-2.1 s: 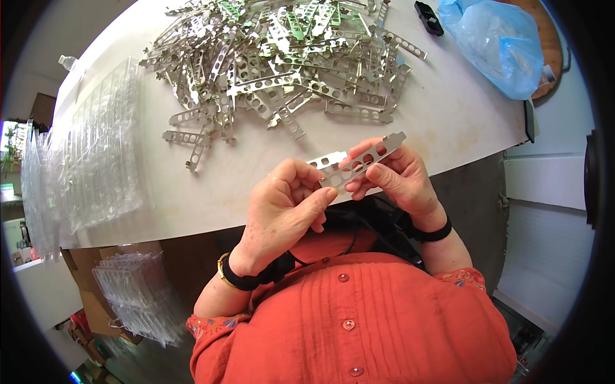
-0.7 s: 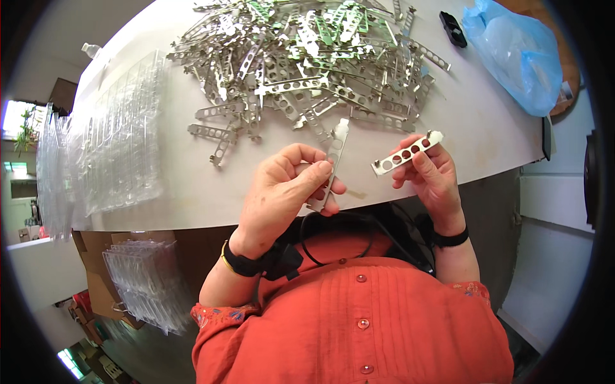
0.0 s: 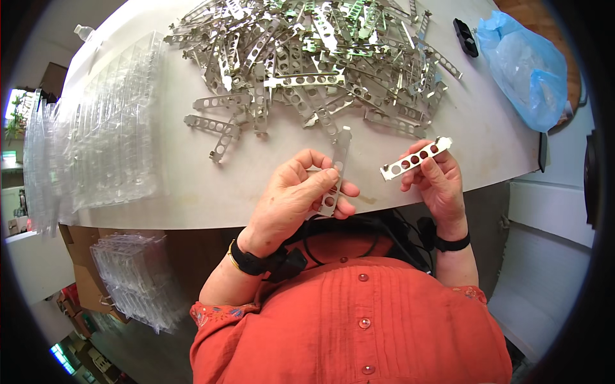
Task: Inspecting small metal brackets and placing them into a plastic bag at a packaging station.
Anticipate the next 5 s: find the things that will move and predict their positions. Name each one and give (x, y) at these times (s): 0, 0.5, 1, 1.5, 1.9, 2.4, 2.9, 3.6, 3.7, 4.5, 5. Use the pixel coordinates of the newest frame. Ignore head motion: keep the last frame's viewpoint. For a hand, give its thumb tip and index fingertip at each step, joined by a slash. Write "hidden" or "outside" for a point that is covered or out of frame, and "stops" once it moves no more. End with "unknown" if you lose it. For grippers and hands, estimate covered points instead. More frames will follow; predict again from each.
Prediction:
metal bracket with round holes: (416, 159) (420, 161) (414, 163) (393, 173) (379, 176) (366, 178) (362, 179) stops
metal bracket with round holes: (335, 173) (329, 169) (333, 163) (336, 174) (342, 178) (346, 181) stops
left hand: (332, 167)/(334, 169) (322, 153)/(334, 166) (321, 159)/(338, 162) (333, 167)/(342, 172) (339, 172)/(347, 175) (344, 174)/(348, 180) (344, 173)/(349, 180) (347, 175)/(351, 181) (346, 174)/(350, 182) (343, 169)/(349, 184) (342, 168)/(348, 184)
right hand: (430, 158)/(413, 147) (428, 159)/(421, 159) (420, 161)/(415, 155) (397, 163)/(396, 170) (381, 167)/(381, 172) (368, 172)/(367, 177) (362, 172)/(362, 178) (363, 175)/(363, 178) stops

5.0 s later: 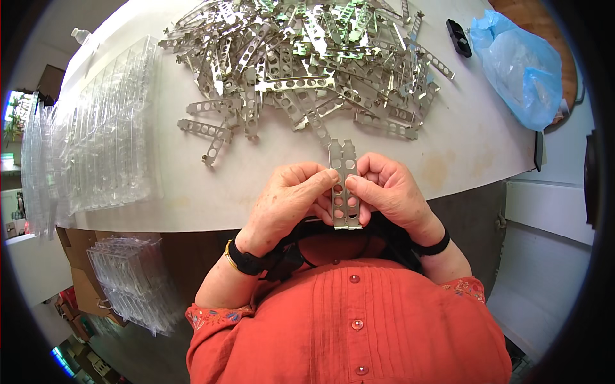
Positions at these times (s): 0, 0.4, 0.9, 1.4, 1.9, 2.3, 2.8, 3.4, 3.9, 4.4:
metal bracket with round holes: (352, 184) (351, 184) (351, 181) (340, 183) (341, 175) (347, 186) (358, 169) (352, 183) (348, 180) (348, 180)
left hand: (332, 171)/(339, 187) (332, 171)/(338, 188) (331, 169)/(338, 182) (332, 172)/(339, 183) (336, 170)/(344, 173) (340, 181)/(343, 174) (336, 173)/(326, 157) (325, 158)/(325, 156) stops
right hand: (352, 179)/(357, 184) (352, 179)/(356, 184) (353, 177)/(355, 181) (348, 181)/(343, 172) (350, 179)/(347, 173) (351, 182)/(350, 177) (364, 162)/(365, 164) (357, 173)/(359, 174) (353, 170)/(355, 171) (352, 171)/(354, 172)

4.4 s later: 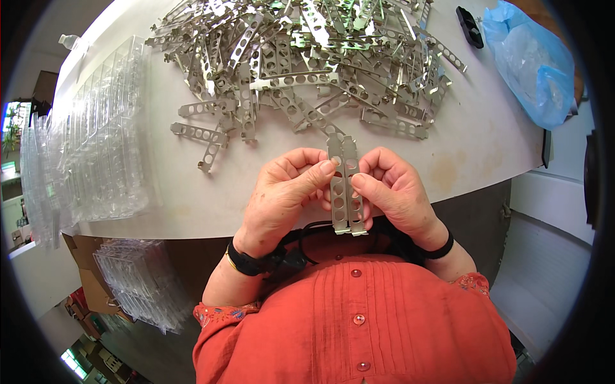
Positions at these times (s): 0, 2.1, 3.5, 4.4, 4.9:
metal bracket with round holes: (354, 185) (353, 184) (353, 194) (342, 193) (340, 197)
left hand: (327, 161)/(334, 162) (328, 162)/(334, 163) (337, 164)/(343, 156) (333, 170)/(338, 170) (337, 175)/(341, 178)
right hand: (358, 176)/(361, 175) (358, 175)/(360, 177) (360, 187)/(362, 184) (350, 185)/(352, 189) (348, 189)/(352, 198)

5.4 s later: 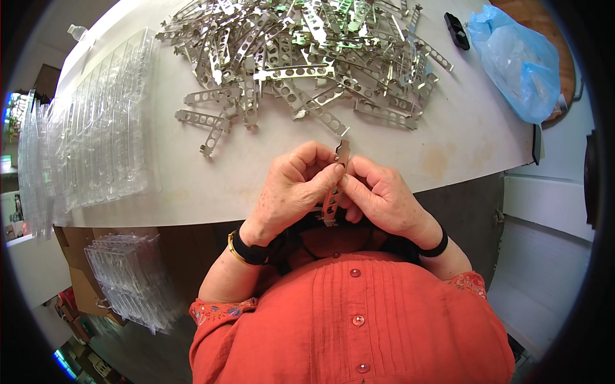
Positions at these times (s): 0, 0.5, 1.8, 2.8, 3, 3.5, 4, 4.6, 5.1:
metal bracket with round holes: (335, 185) (342, 205) (364, 166) (338, 166) stops
metal bracket with round holes: (332, 184) (340, 204) (363, 163) (338, 165) stops
left hand: (341, 169)/(340, 165) (353, 186)/(350, 187) (327, 196)/(327, 173) (298, 178)/(308, 165) (299, 178)/(308, 165) (298, 178)/(311, 161) (310, 177)/(314, 167) (304, 179)/(319, 162) (316, 178)/(321, 164)
right hand: (343, 177)/(346, 187) (365, 173)/(362, 173) unknown

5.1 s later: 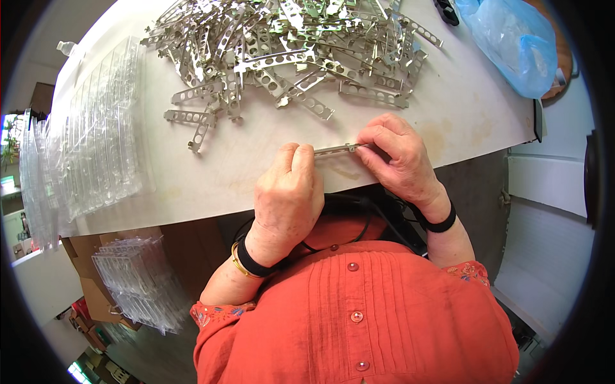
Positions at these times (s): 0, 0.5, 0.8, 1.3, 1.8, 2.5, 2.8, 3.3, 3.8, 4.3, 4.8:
metal bracket with round holes: (331, 151) (331, 154) (330, 157) (330, 158) (333, 163) (352, 185) (356, 177) (335, 160) (331, 162) (333, 160) (316, 161)
metal bracket with round holes: (331, 150) (331, 153) (330, 156) (330, 157) (333, 162) (353, 183) (356, 176) (336, 159) (332, 161) (334, 158) (316, 160)
small clear plastic bag: hidden hidden hidden hidden hidden hidden hidden hidden (490, 27) (495, 24) (472, 34)
left hand: (306, 166)/(309, 150) (314, 163)/(308, 153) (311, 163)/(308, 157) (310, 163)/(309, 158) (313, 169)/(315, 156) (329, 192)/(336, 188) (343, 186)/(346, 180) (328, 167)/(328, 166) (325, 170)/(325, 166) (326, 168)/(327, 165) (313, 164)/(318, 165)

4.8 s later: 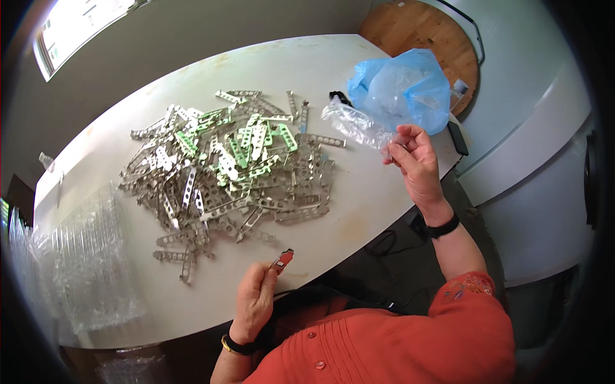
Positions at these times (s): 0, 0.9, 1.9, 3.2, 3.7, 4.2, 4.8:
metal bracket with round holes: (275, 270) (248, 269) (246, 268) (237, 272) (279, 286) (249, 271) (261, 276)
metal bracket with round holes: (275, 269) (248, 269) (246, 268) (237, 272) (279, 286) (249, 271) (261, 276)
small clear plastic bag: (361, 126) (286, 249) (293, 264) (365, 160) (278, 239) (288, 242) (324, 195)
left hand: (273, 272)/(278, 272) (246, 269)/(258, 270) (242, 271)/(253, 271) (238, 275)/(245, 273) (276, 291)/(286, 288) (247, 274)/(262, 273) (259, 278)/(270, 274)
right hand: (395, 145)/(398, 129) (333, 237)/(324, 222) (336, 236)/(333, 235) (406, 172)/(405, 168) (294, 277)/(284, 264) (317, 258)/(313, 261) (330, 214)/(322, 216)

